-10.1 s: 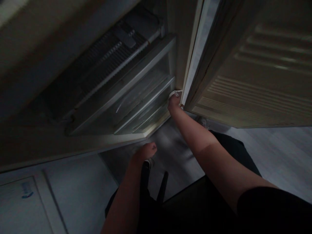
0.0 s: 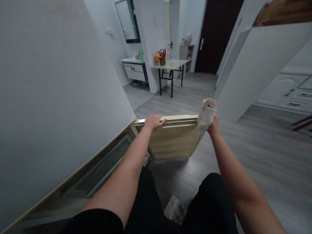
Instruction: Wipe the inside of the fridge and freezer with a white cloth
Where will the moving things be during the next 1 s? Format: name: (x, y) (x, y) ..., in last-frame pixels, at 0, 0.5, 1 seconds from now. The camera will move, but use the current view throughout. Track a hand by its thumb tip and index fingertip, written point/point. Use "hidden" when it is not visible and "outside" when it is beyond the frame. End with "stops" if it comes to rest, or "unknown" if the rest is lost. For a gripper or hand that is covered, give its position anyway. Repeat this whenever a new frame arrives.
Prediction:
white cloth: (206, 116) (201, 127) hidden
left hand: (167, 118)/(161, 119) (147, 191)/(147, 185) outside
right hand: (204, 114)/(201, 110) (199, 124)/(197, 125) unknown

